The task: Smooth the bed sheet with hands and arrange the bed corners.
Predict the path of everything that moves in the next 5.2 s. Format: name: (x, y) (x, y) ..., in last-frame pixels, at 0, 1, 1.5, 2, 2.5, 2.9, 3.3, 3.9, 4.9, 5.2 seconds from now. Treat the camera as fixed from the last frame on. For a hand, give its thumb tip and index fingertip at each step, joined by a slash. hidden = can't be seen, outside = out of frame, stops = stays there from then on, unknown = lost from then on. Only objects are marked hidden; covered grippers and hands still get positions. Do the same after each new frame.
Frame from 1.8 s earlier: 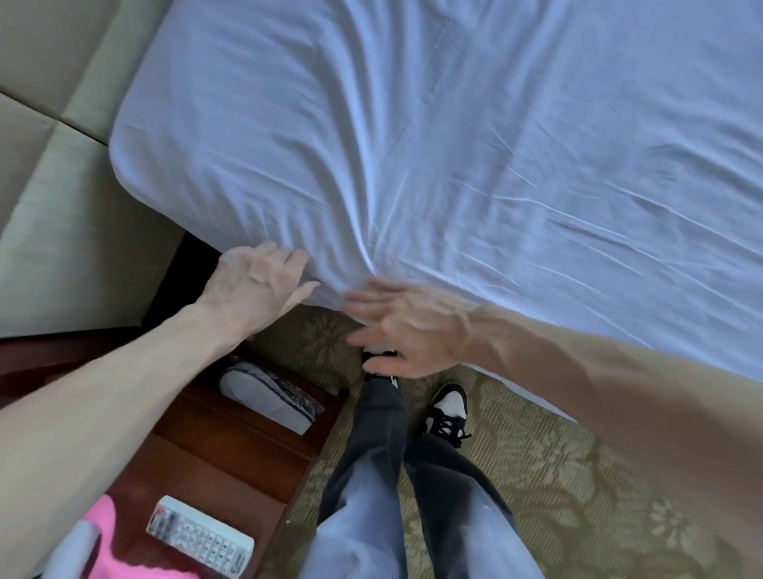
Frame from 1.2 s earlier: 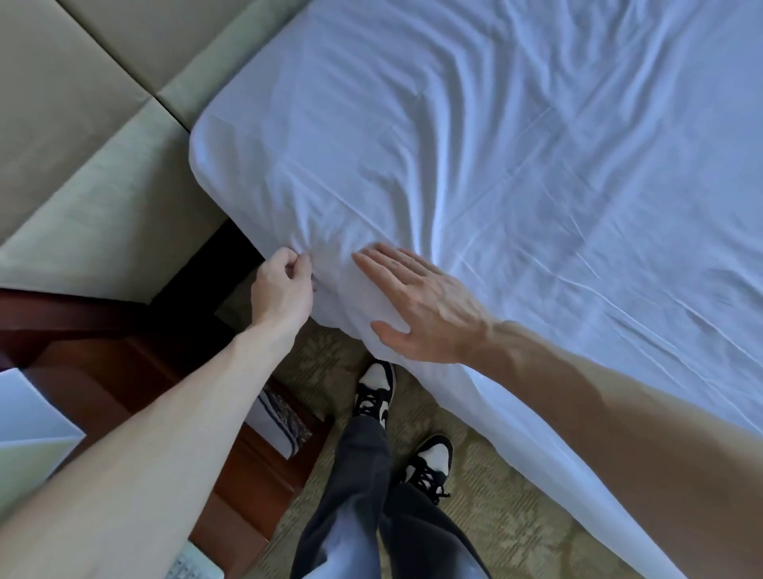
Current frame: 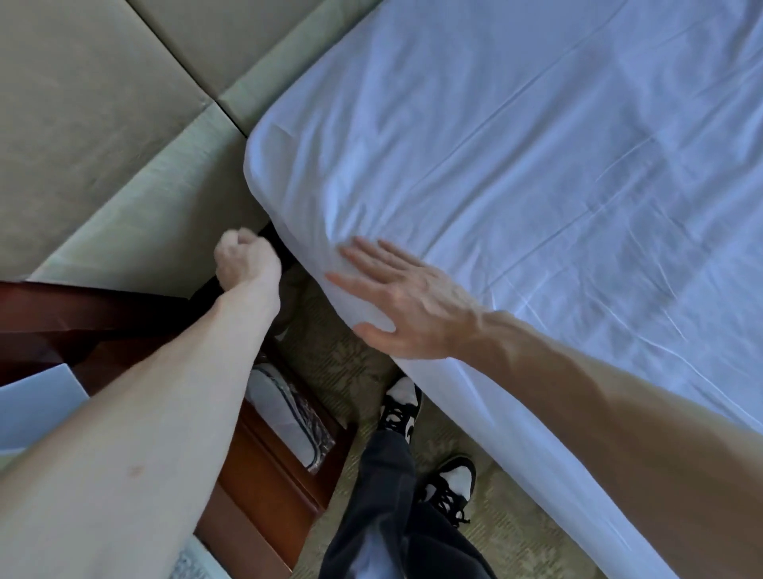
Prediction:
white bed sheet: (525, 215) outside outside outside outside outside outside outside outside outside
left hand: (238, 237)/(256, 250) outside outside outside outside outside outside outside outside outside
right hand: (358, 313)/(336, 253) outside outside outside outside outside outside outside outside outside

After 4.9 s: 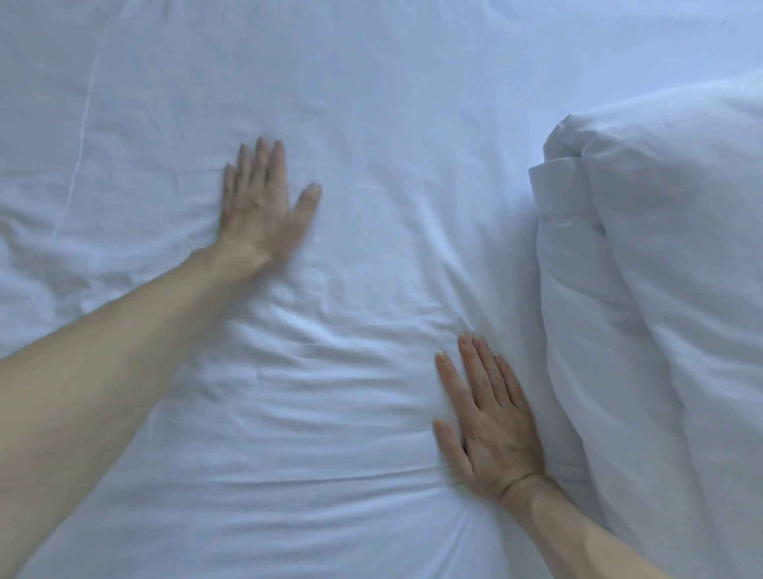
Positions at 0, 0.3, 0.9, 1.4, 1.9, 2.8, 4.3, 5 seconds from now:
white bed sheet: (346, 298) (313, 292) (306, 371) (341, 578) outside outside outside outside
left hand: (314, 192)/(276, 146) (383, 478)/(407, 406) (374, 485)/(366, 399) outside outside outside outside outside
right hand: (441, 409)/(446, 346) (444, 406)/(450, 345) (445, 405)/(453, 347) (441, 425)/(448, 361) outside outside outside outside

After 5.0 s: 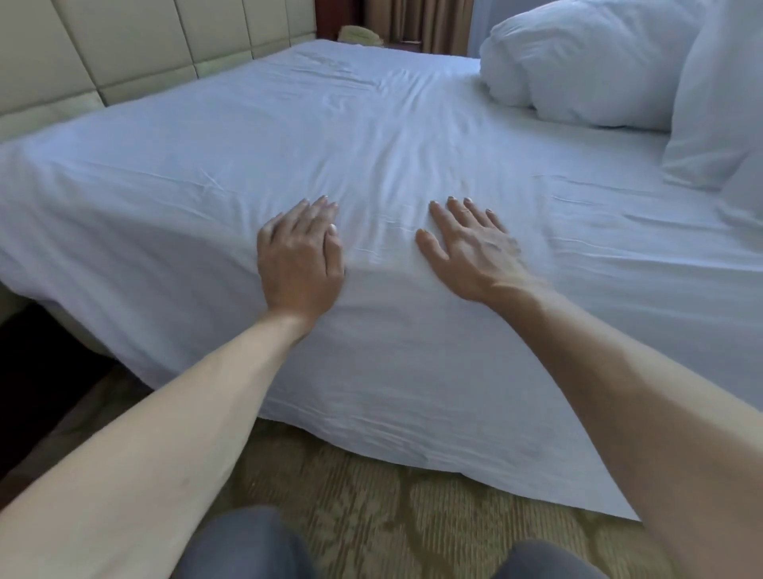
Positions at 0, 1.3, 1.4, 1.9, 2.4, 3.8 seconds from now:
white bed sheet: (393, 203) (294, 253) (292, 249) (296, 243) (285, 245) (259, 252)
left hand: (330, 229)/(334, 209) (283, 361)/(280, 340) (255, 365)/(260, 354) (240, 356)/(248, 353) (210, 349)/(252, 348) (225, 353)/(231, 358)
right hand: (424, 232)/(436, 203) (328, 386)/(318, 366) (308, 381)/(311, 371) (273, 405)/(271, 351) (280, 401)/(268, 351) (267, 381)/(260, 362)

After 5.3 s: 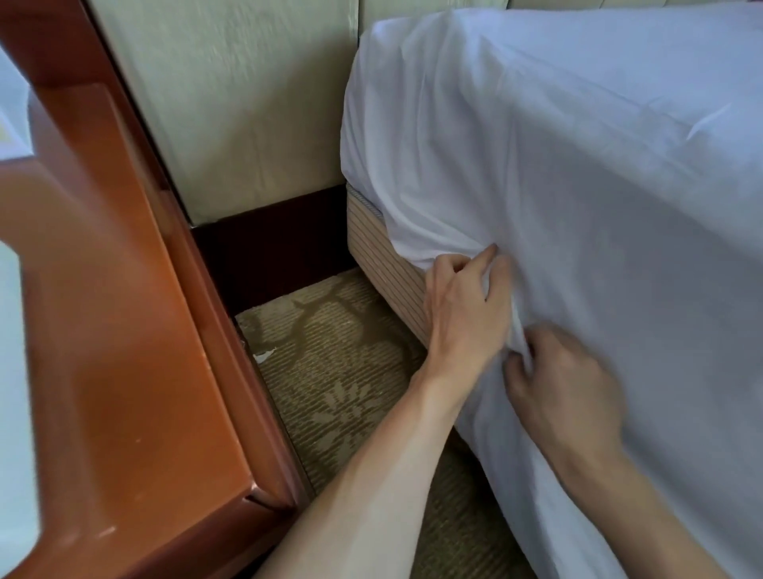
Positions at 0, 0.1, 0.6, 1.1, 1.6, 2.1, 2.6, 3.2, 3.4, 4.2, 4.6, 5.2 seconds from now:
white bed sheet: (572, 215) (571, 210) (576, 216) (586, 239) (631, 246) (634, 255) (625, 256) (626, 248) (631, 240) (630, 234) (635, 226) (643, 250)
left hand: (498, 257)/(488, 237) (487, 250)/(473, 236) (453, 265)/(458, 261) (460, 279)/(474, 286) (448, 239)/(488, 257) (466, 277)/(471, 289) (475, 249)/(471, 273) (478, 241)/(492, 261) (456, 237)/(483, 261) (458, 236)/(480, 253) (460, 246)/(479, 255) (458, 240)/(479, 276)
right hand: (517, 359)/(527, 363) (546, 346)/(553, 349) (540, 346)/(547, 339) (501, 362)/(495, 360) (617, 372)/(543, 359) (571, 389)/(538, 366) (576, 388)/(537, 369) (557, 402)/(558, 357) (560, 407)/(563, 358) (576, 382)/(571, 346) (572, 375)/(565, 345) (578, 414)/(596, 370)

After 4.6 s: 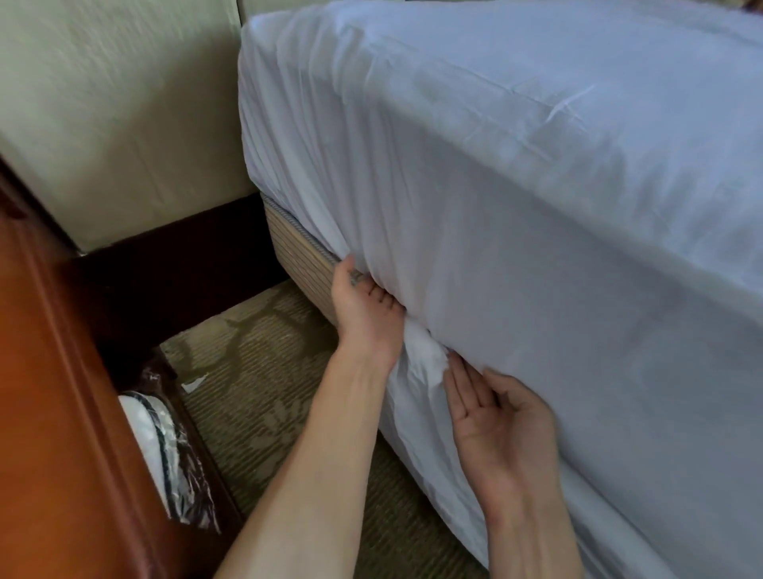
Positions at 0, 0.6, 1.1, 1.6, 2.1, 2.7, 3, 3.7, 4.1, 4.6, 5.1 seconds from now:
white bed sheet: (525, 215) (537, 238) (556, 265) (678, 275) (659, 275) (644, 267) (677, 263) (670, 253) (666, 266) (656, 274) (627, 259)
left hand: (362, 249)/(390, 256) (359, 243)/(396, 277) (405, 309)/(415, 316) (414, 306)/(435, 318) (429, 291)/(454, 312) (436, 309)/(454, 324) (433, 304)/(455, 313) (422, 280)/(457, 280) (397, 318)/(406, 328) (421, 292)/(446, 326) (421, 288)/(463, 314)
right hand: (478, 372)/(474, 341) (489, 411)/(509, 362) (504, 398)/(496, 369) (526, 430)/(507, 418) (568, 464)/(557, 440) (534, 437)/(538, 393) (517, 443)/(526, 392) (534, 431)/(543, 398) (541, 421)/(540, 393) (544, 422)/(541, 386) (547, 423)/(543, 384)

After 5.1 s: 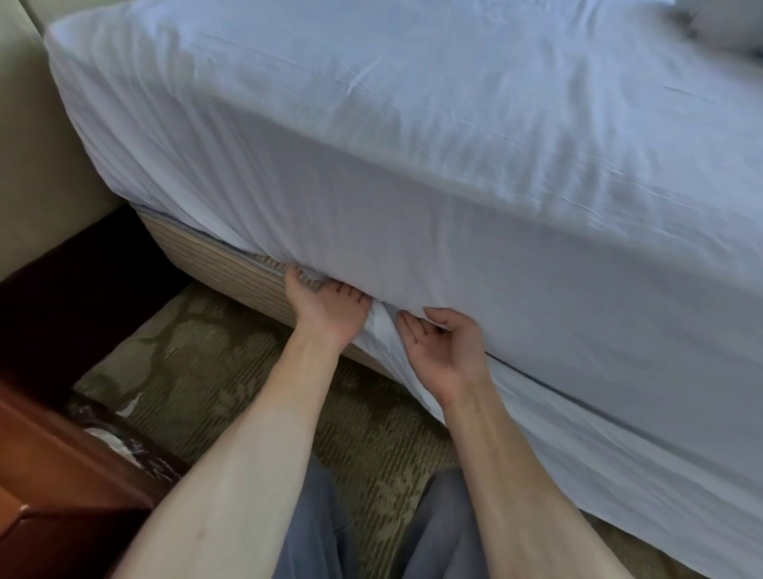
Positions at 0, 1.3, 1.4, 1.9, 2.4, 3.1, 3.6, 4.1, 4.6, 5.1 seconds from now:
white bed sheet: (441, 185) (443, 184) (442, 185) (435, 186) (443, 176) (459, 177) (452, 189) (487, 189) (511, 195) (515, 206)
left hand: (307, 247)/(351, 260) (307, 258)/(338, 274) (271, 255)/(316, 275) (265, 251)/(317, 264) (270, 242)/(320, 245) (345, 260)/(397, 274) (361, 269)/(393, 281) (384, 277)/(420, 292) (401, 282)/(438, 283) (416, 296)/(449, 308)
right hand: (418, 313)/(416, 291) (421, 311)/(420, 291) (420, 311)/(417, 292) (419, 309)/(417, 291) (418, 311)/(414, 293) (418, 319)/(422, 292) (437, 332)/(423, 325) (504, 356)/(476, 358) (507, 345)/(490, 327) (569, 379)/(527, 363)

